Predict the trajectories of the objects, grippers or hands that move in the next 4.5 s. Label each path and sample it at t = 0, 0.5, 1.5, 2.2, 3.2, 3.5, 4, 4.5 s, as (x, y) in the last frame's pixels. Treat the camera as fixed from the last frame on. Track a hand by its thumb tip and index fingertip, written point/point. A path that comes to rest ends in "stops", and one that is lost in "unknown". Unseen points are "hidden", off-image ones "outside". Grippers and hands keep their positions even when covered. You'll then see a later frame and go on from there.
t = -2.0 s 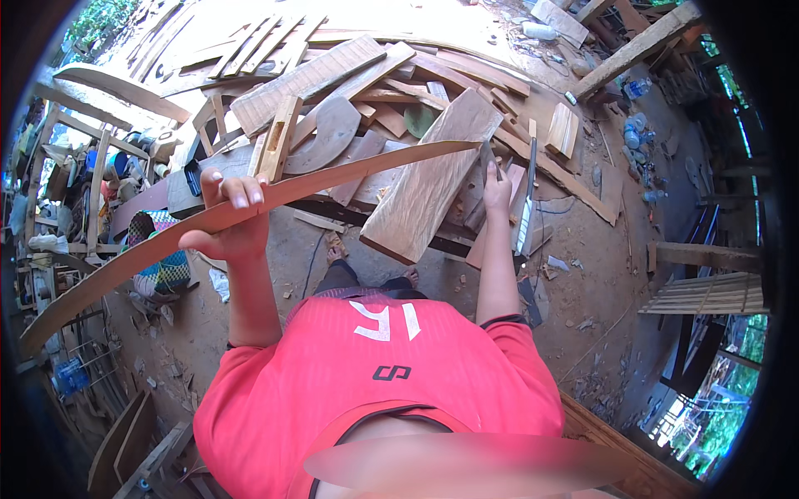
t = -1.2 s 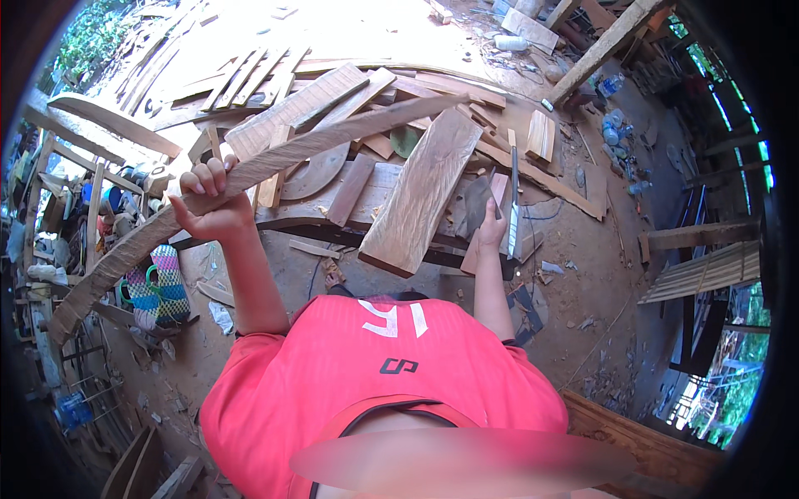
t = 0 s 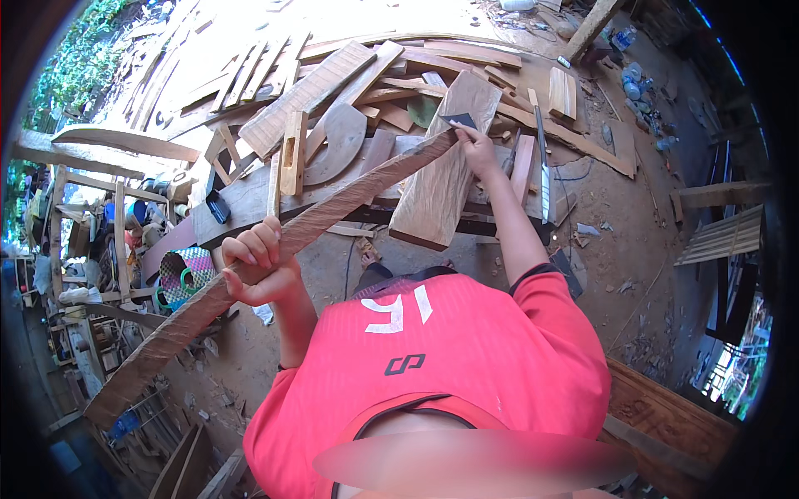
long curved wooden sword-shaped strip: (275, 247) (265, 258) (181, 139) hidden (379, 153) (376, 152) (334, 136) (273, 169)
dark flat metal scraper: (458, 122) (470, 123) (518, 148) (542, 200) (485, 142) (488, 141) (479, 125) (371, 124)
left hand: (220, 273)/(247, 260) (226, 276)/(252, 264) (76, 132)/(106, 120) (461, 25)/(425, 10) (422, 149)/(423, 122) (323, 162)/(341, 168) (262, 133)/(290, 134) (179, 194)/(216, 185)
right hand: (446, 135)/(440, 127) (462, 133)/(459, 125) (534, 146)/(525, 141) (561, 203)/(555, 197) (471, 151)/(477, 139) (472, 153)/(477, 138) (477, 134)/(480, 123) (380, 147)/(371, 134)

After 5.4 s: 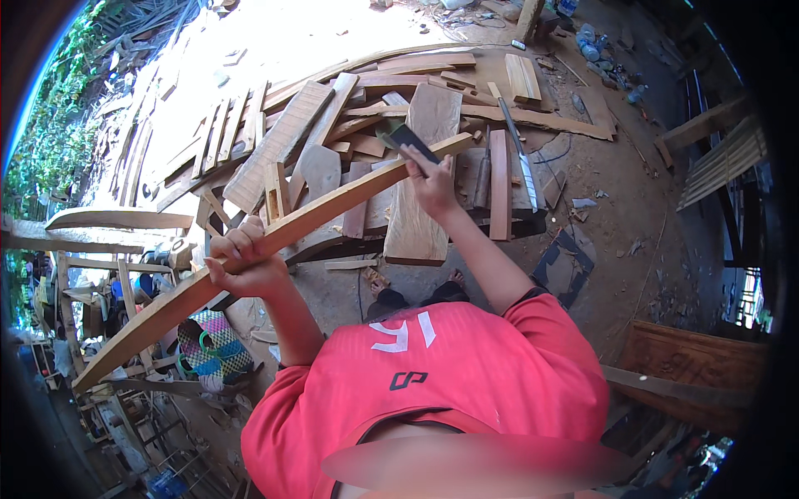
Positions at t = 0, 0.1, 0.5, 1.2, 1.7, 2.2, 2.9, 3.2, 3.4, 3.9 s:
long curved wooden sword-shaped strip: (265, 241) (258, 244) (265, 239) (269, 221) (283, 212) (281, 209) (284, 217) stops
dark flat metal scraper: (408, 145) (388, 164) (421, 154) (444, 156) (446, 149) (456, 149) (463, 149) (461, 145) (460, 149) (438, 150)
left hand: (207, 258)/(236, 257) (196, 257)/(224, 258) (195, 251)/(222, 254) (198, 223)/(224, 225) (198, 219)/(221, 221) (194, 218)/(220, 217) (203, 226)/(223, 227) stops
right hand: (412, 166)/(409, 152) (396, 183)/(389, 167) (419, 173)/(418, 161) (442, 176)/(442, 163) (449, 163)/(450, 154) (458, 162)/(458, 154) (464, 159)/(464, 157) (463, 157)/(464, 157) (459, 159)/(461, 155) (444, 164)/(443, 154)

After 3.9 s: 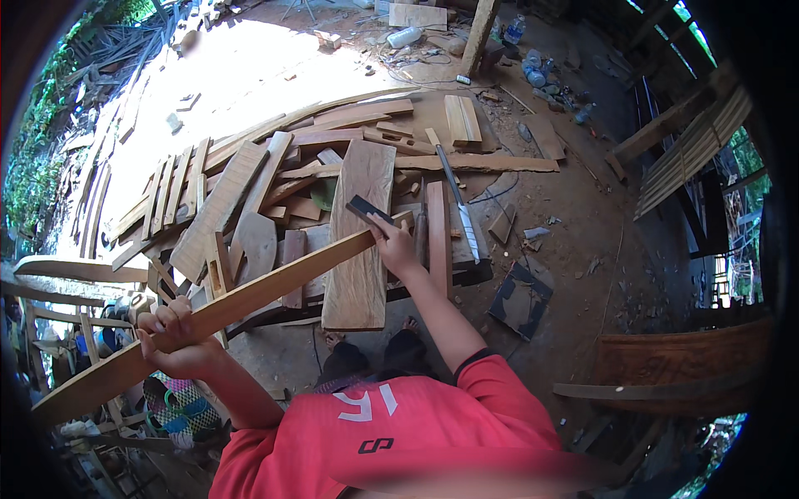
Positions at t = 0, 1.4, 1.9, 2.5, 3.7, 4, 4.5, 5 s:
long curved wooden sword-shaped strip: (210, 317) (208, 323) (204, 326) (204, 327) (209, 333) (204, 342) (180, 332) (197, 292)
dark flat metal scraper: (368, 212) (370, 216) (388, 208) (388, 209) (401, 204) (396, 209) (422, 251) (369, 272)
left hand: (138, 330)/(158, 329) (142, 337)/(162, 336) (147, 338)/(166, 338) (149, 340)/(168, 339) (154, 348)/(172, 344) (157, 353)/(175, 350) (134, 350)/(150, 346) (183, 340)/(185, 315)
right hand: (375, 226)/(374, 216) (380, 237)/(379, 222) (389, 225)/(389, 214) (386, 228)/(384, 218) (404, 217)/(404, 212) (399, 225)/(399, 217) (431, 255)/(427, 254) (371, 279)/(381, 281)

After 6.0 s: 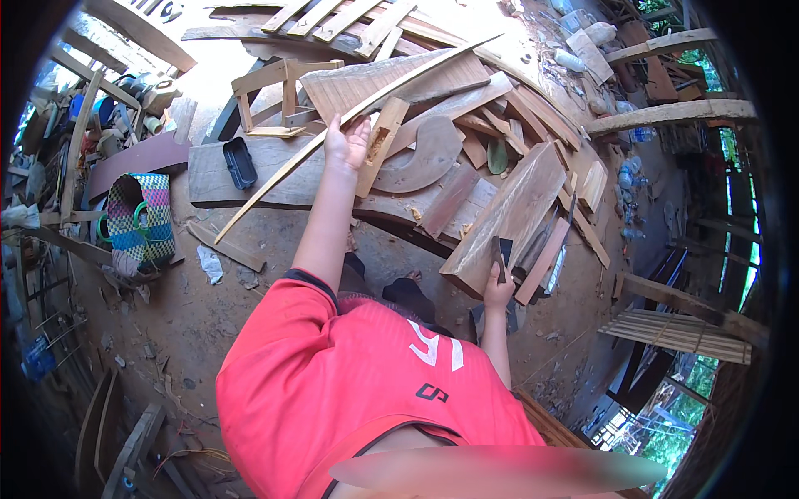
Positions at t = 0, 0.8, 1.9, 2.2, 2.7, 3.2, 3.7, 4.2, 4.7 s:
long curved wooden sword-shaped strip: (337, 125) (316, 68) stops
dark flat metal scraper: (502, 257) (497, 256) (559, 256) (554, 232) (540, 238) (549, 242) stops
dark reddish-brown wooden block plane: (448, 200) (448, 200) (448, 188) (496, 216) (508, 222) (511, 257) (501, 286) (498, 278) (559, 175)
left hand: (327, 115)/(345, 109) (354, 142)/(366, 145) (444, 217)/(439, 187) (486, 242)/(490, 210) (493, 246)/(506, 220) (503, 286)/(520, 246) (479, 315)/(500, 283) (458, 313)/(491, 277) (537, 196)/(556, 169)
right hand: (494, 264)/(499, 257) (489, 265)/(496, 253) (559, 262)/(552, 256) (551, 230)/(546, 227) (531, 223)/(536, 222) (500, 286)/(513, 273) (464, 318)/(496, 293) (474, 319)/(494, 285) (543, 198)/(561, 176)

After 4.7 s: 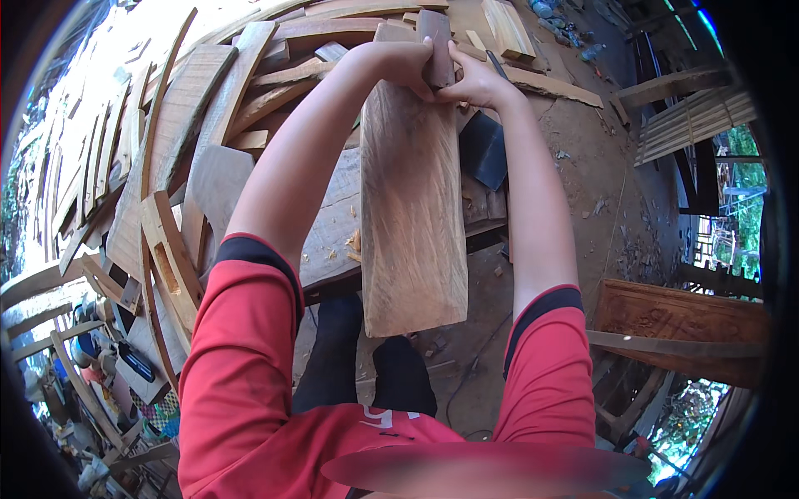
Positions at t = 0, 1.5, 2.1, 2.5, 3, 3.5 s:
dark reddish-brown wooden block plane: (434, 47) (410, 65) (408, 98) (411, 323) (401, 196) (393, 28)
left hand: (428, 100)/(426, 45) (401, 138)/(420, 60) (388, 179)/(406, 99) (391, 378)/(403, 315) (384, 268)/(389, 180) (378, 93)/(387, 53)
right hand: (437, 96)/(441, 46) (411, 125)/(415, 70) (403, 171)/(414, 100) (393, 389)/(419, 323) (393, 286)/(404, 224) (395, 79)/(393, 57)

